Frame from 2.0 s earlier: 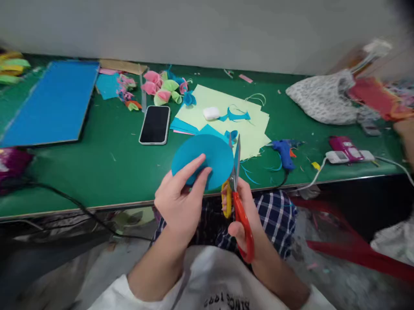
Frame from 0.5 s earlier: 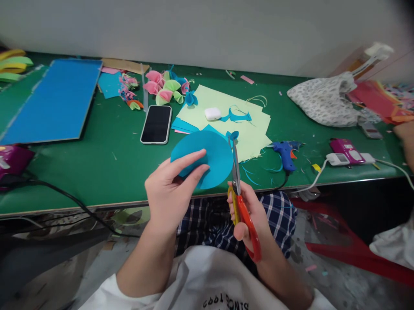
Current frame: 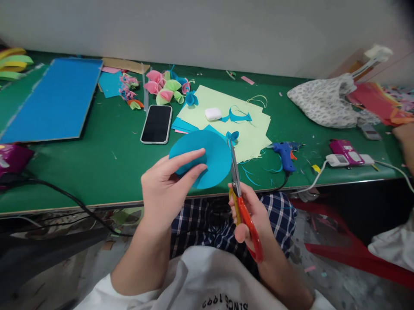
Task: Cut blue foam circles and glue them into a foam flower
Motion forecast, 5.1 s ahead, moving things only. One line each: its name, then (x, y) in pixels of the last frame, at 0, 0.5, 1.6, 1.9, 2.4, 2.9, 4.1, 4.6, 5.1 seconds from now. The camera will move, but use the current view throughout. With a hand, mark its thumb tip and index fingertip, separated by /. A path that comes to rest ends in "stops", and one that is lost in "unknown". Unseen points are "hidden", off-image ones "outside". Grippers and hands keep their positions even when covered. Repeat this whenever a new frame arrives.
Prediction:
blue foam circle: (201, 159) (198, 162) (215, 189) (216, 181) (207, 176) (206, 148) (212, 121) (215, 133) (212, 134)
red and yellow scissors: hidden (240, 191) (249, 177) (249, 175) (246, 189) (255, 146) (258, 133) stops
creased blue foam petal piece: (233, 137) (233, 137) (233, 137) (233, 137) (233, 137) (233, 137) (211, 125) (215, 129) (212, 129)
left hand: (201, 165)/(200, 151) (199, 168)/(197, 153) (218, 181)/(203, 146) (210, 169)/(197, 148) (212, 178)/(181, 149) (207, 148)/(196, 122) (215, 129)/(211, 115) (216, 134)/(202, 108) (215, 133)/(203, 106)

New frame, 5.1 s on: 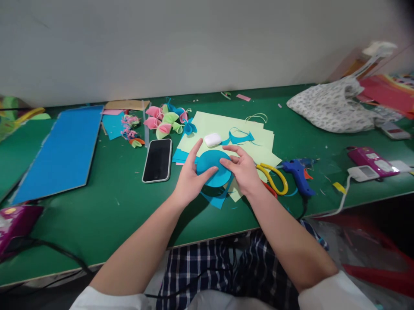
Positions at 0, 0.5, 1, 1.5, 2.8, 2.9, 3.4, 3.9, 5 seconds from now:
blue foam circle: (213, 169) (215, 174) (214, 166) (211, 166) (213, 171) (213, 171) (213, 171) (192, 173) (201, 203)
red and yellow scissors: (265, 174) (265, 174) (265, 174) (265, 174) (265, 174) (265, 174) (265, 174) (254, 168) (245, 228)
creased blue foam petal piece: (213, 165) (215, 170) (214, 165) (211, 164) (213, 168) (213, 168) (213, 169) (191, 172) (200, 205)
left hand: (216, 168)/(201, 140) (217, 168)/(197, 139) (216, 167)/(197, 138) (212, 165)/(194, 138) (217, 169)/(204, 145) (217, 169)/(204, 145) (218, 169)/(206, 146) (195, 172)/(163, 147) (212, 205)/(185, 150)
right hand: (220, 158)/(222, 147) (218, 159)/(222, 144) (221, 158)/(224, 146) (216, 160)/(216, 164) (215, 161)/(217, 168) (215, 161)/(217, 168) (215, 160)/(219, 170) (260, 181)/(256, 165) outside/(232, 203)

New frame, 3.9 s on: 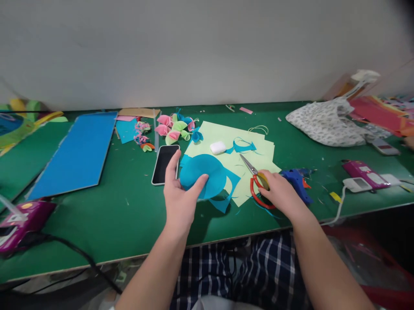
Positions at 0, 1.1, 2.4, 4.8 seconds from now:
blue foam circle: (203, 177) (215, 201) (216, 202) (221, 222)
red and yellow scissors: (257, 175) (251, 224) (253, 221) hidden
creased blue foam petal piece: (203, 175) (215, 199) (215, 200) (221, 220)
left hand: (206, 175)/(179, 152) (224, 203)/(204, 155) (222, 202)/(212, 157) (226, 219)/(227, 169)
right hand: (262, 188)/(258, 173) outside/(238, 205) (246, 252)/(239, 213) unknown

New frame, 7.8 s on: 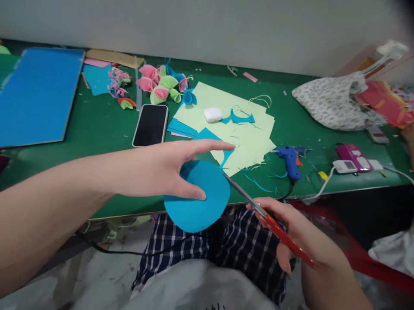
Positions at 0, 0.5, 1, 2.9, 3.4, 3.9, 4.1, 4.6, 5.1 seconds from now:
blue foam circle: hidden (213, 202) (224, 181) (202, 162) (214, 177) (218, 182) stops
red and yellow scissors: (261, 212) (267, 168) (267, 169) (258, 219) (251, 209) (251, 206) stops
creased blue foam petal piece: hidden (213, 200) (224, 179) (202, 160) (213, 176) (218, 180) stops
right hand: (265, 269)/(250, 209) (239, 188)/(254, 168) (239, 178)/(254, 168) (252, 272)/(245, 213) (233, 248)/(236, 209) unknown

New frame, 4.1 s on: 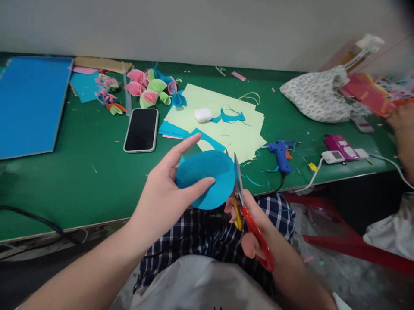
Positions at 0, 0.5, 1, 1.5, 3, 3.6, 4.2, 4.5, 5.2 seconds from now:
red and yellow scissors: (240, 198) (241, 198) (240, 197) (240, 197) (244, 201) (248, 205) stops
left hand: (212, 179)/(198, 136) (214, 178)/(201, 137) (214, 177)/(201, 137) (214, 177)/(203, 139) (213, 177)/(207, 135) (209, 179)/(205, 136) (214, 183)/(214, 142) (216, 184)/(218, 144) (214, 186)/(219, 144)
right hand: (220, 242)/(228, 203) (251, 238)/(228, 198) (252, 239)/(228, 199) (253, 241)/(230, 201) (235, 238)/(234, 204) (241, 231)/(239, 208) unknown

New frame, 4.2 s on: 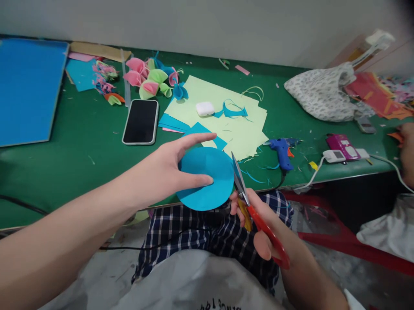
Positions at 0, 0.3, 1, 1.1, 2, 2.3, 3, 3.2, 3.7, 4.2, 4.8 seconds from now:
blue foam circle: (204, 178) (207, 180) (204, 181) (203, 182) (197, 190) (196, 183) (215, 183) (217, 171) (212, 168) (187, 155) (200, 166)
red and yellow scissors: (246, 200) (245, 199) (248, 201) (248, 201) (255, 207) (289, 187) (252, 169) (258, 167) (252, 167) (230, 211) hidden
creased blue foam petal piece: (204, 177) (207, 178) (204, 179) (203, 180) (197, 189) (196, 182) (215, 182) (217, 169) (212, 165) (185, 153) (199, 164)
left hand: (216, 177)/(217, 135) (217, 178)/(220, 138) (216, 180)/(221, 138) (215, 181)/(221, 138) (207, 187)/(219, 148) (205, 184)/(213, 143) (220, 185)/(222, 142) (220, 170)/(201, 137) (218, 165)/(193, 136) (193, 153)/(145, 114) (206, 166)/(167, 128)

